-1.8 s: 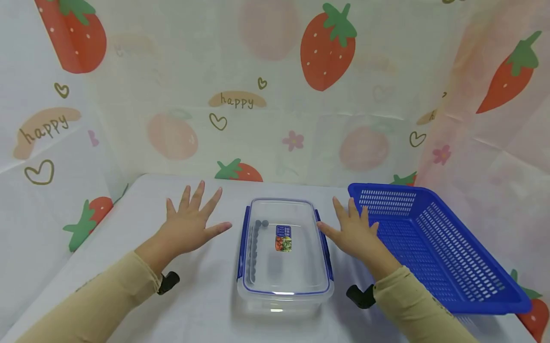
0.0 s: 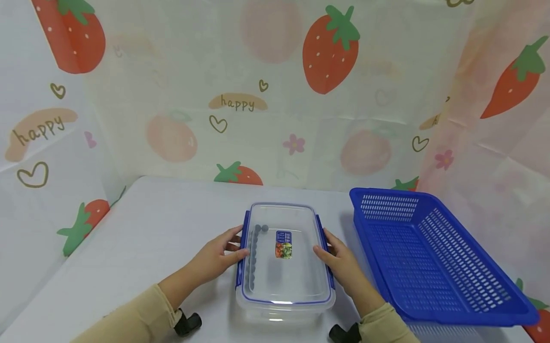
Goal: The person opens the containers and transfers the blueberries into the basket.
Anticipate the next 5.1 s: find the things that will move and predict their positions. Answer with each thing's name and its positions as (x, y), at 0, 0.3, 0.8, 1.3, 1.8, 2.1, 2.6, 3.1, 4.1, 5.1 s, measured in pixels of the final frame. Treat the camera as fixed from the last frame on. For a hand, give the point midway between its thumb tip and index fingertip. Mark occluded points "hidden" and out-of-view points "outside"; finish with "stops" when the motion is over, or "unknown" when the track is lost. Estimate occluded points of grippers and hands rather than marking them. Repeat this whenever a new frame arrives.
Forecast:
left hand: (248, 234) (247, 232) (246, 230) (243, 230) (236, 234) (237, 238) (242, 231) (249, 235) stops
right hand: (311, 232) (312, 233) (313, 234) (313, 233) (313, 233) (313, 233) (313, 233) (313, 233) (316, 232) (318, 241)

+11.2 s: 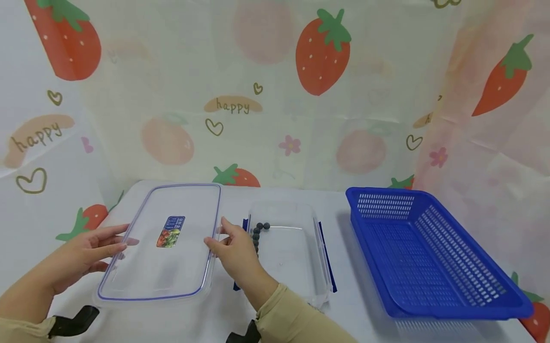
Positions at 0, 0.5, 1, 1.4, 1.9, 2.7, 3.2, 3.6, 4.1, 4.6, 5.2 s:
clear plastic lid with blue seal: (168, 239) (144, 247) (150, 255) (155, 258) stops
left hand: (136, 231) (114, 240) (118, 251) (126, 253) (127, 255) (126, 252) (123, 239) (137, 225) (172, 212) (207, 215) (237, 228)
right hand: (215, 223) (195, 232) (195, 240) (197, 245) (196, 249) (197, 247) (179, 239) (187, 216) (248, 198) (288, 190) (295, 197)

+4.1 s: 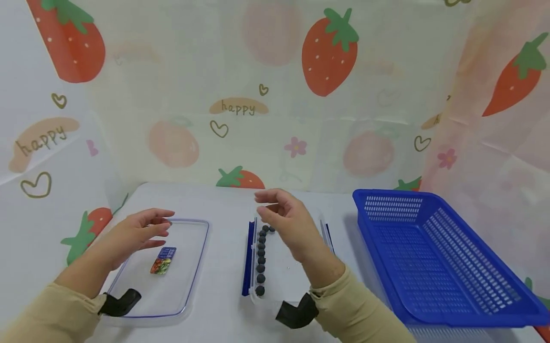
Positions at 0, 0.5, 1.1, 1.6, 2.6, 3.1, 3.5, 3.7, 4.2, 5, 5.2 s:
left hand: (178, 216) (213, 218) (243, 231) (256, 240) stops
right hand: (255, 202) (296, 193) (302, 200) (294, 201) (271, 202) (269, 207) (267, 221) (269, 223) (270, 226) (268, 234) (268, 235)

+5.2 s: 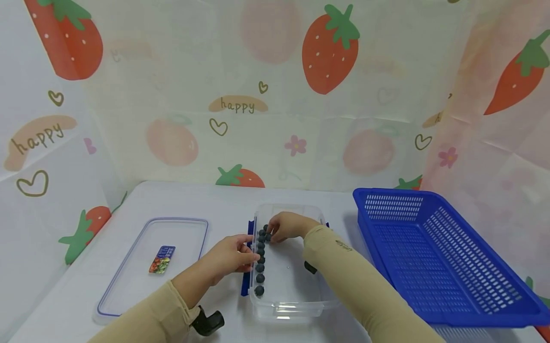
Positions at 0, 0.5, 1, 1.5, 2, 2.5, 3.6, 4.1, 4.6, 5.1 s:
blueberry: (268, 237) (269, 237) (270, 236) (266, 228) (282, 205) (322, 192) (377, 207) hidden hidden hidden
right hand: (268, 234) (268, 235) (269, 233) (265, 222) (280, 203) (316, 193) (368, 203) (368, 204) (364, 198) (328, 189)

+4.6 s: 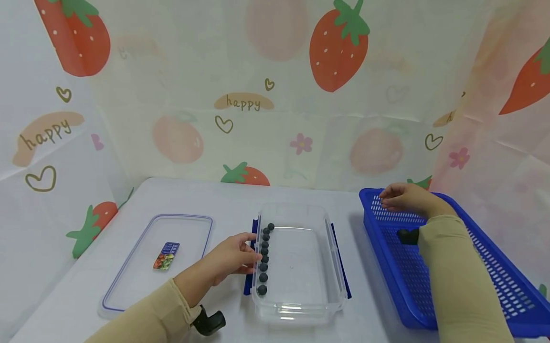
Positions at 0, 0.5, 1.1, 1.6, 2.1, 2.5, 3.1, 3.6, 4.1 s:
blueberry: (271, 227) (271, 227) (271, 227) (271, 227) (271, 227) (270, 229) (273, 233) (274, 235) (278, 238)
right hand: (371, 199) (334, 189) (287, 198) (271, 211) (269, 218) (269, 224) (270, 230) (272, 232) (275, 235)

